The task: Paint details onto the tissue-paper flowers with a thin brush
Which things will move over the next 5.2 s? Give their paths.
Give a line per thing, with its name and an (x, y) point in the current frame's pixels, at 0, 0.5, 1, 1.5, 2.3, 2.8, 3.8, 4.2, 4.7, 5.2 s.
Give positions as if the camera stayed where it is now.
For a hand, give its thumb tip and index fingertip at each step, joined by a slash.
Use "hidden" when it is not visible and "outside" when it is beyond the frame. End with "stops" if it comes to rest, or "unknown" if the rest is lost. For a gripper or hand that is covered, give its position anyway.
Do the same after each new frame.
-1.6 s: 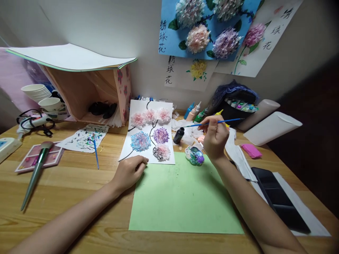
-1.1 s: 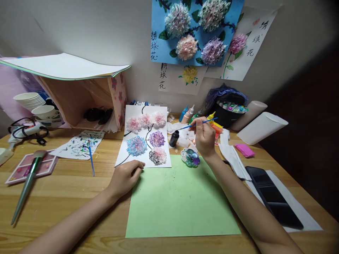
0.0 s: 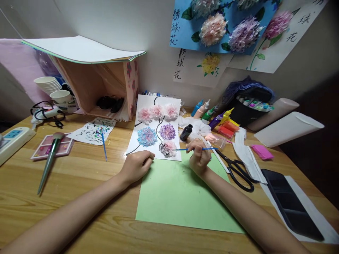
thin blue paintbrush: (193, 150) (192, 147) (192, 150) (228, 122) (223, 117) (192, 137) (185, 142) (186, 142) (184, 144) (229, 118)
right hand: (197, 147)/(189, 152) (196, 145)/(188, 151) (195, 147)/(188, 153) (234, 118)/(218, 124) (229, 112)/(217, 119) (197, 128)/(190, 138) (186, 139)/(182, 145) (186, 139)/(182, 145) (183, 141)/(180, 147) (232, 113)/(218, 120)

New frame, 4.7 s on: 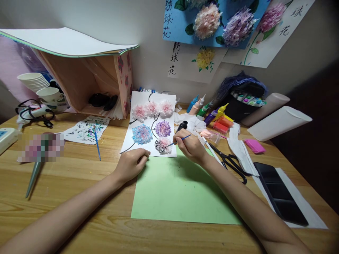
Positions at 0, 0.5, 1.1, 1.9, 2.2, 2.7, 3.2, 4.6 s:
thin blue paintbrush: (179, 141) (222, 113) (212, 114) (185, 137) (183, 138) (181, 136) (184, 136) (181, 139)
right hand: (178, 138)/(174, 144) (225, 108)/(212, 116) (213, 109)/(203, 116) (183, 134)/(179, 140) (180, 135)/(177, 142) (180, 133)/(177, 140) (183, 133)/(179, 140) (181, 136)/(176, 144)

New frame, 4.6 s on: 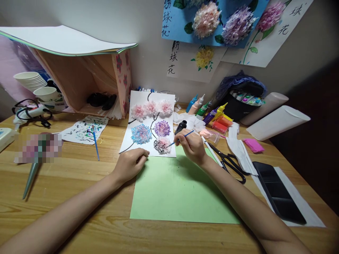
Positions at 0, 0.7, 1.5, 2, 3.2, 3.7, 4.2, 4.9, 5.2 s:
thin blue paintbrush: (180, 139) (181, 137) (219, 114) (210, 115) (181, 137) (184, 136) (182, 137) (184, 136) (187, 134)
right hand: (180, 136)/(176, 144) (181, 133)/(177, 141) (222, 109)/(207, 117) (211, 112)/(201, 117) (180, 136)/(176, 141) (182, 134)/(177, 140) (182, 134)/(177, 140) (184, 133)/(179, 139) (185, 131)/(179, 137)

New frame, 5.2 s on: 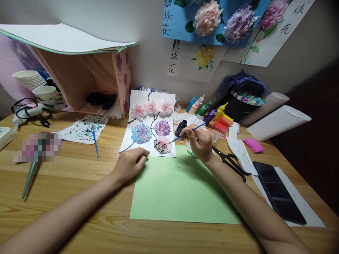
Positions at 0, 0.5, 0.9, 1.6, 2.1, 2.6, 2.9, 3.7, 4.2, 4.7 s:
thin blue paintbrush: (187, 134) (182, 135) (183, 135) (251, 103) (250, 103) (271, 106) (258, 86) (201, 100) (197, 107) (201, 127)
left hand: (144, 155)/(147, 158) (144, 156)/(147, 159) (144, 155)/(147, 158) (134, 154)/(135, 161) (130, 150)/(131, 159) (133, 157)/(133, 164) (137, 161)/(135, 169) (130, 155)/(128, 166) (131, 155)/(129, 164) (134, 158)/(134, 166)
right hand: (186, 131)/(180, 137) (183, 132)/(178, 138) (185, 131)/(179, 137) (259, 93)/(235, 107) (254, 98)/(230, 107) (286, 89)/(257, 106) (258, 74)/(237, 91) (197, 95)/(195, 108) (198, 97)/(195, 109) (199, 126)/(192, 126)

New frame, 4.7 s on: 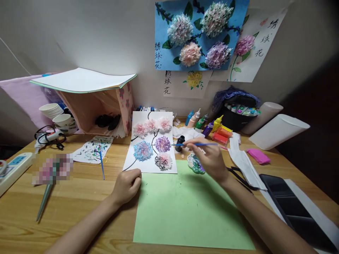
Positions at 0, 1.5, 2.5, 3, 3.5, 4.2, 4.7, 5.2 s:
thin blue paintbrush: (194, 145) (181, 165) (184, 163) stops
right hand: (192, 144)/(186, 144) (182, 169)/(175, 164) (184, 164)/(178, 162) stops

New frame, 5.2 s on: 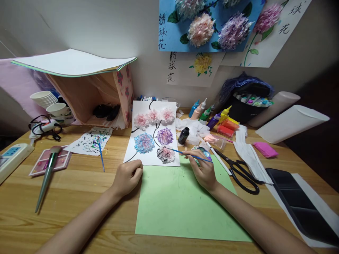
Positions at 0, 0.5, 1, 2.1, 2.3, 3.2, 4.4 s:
thin blue paintbrush: (189, 155) (190, 153) (223, 118) (207, 110) (206, 110) (208, 111) (175, 133)
right hand: (189, 157)/(182, 153) (189, 155)/(182, 151) (217, 120)/(208, 123) (206, 106)/(201, 114) (206, 107)/(202, 114) (207, 107)/(203, 114) (175, 132)/(174, 139)

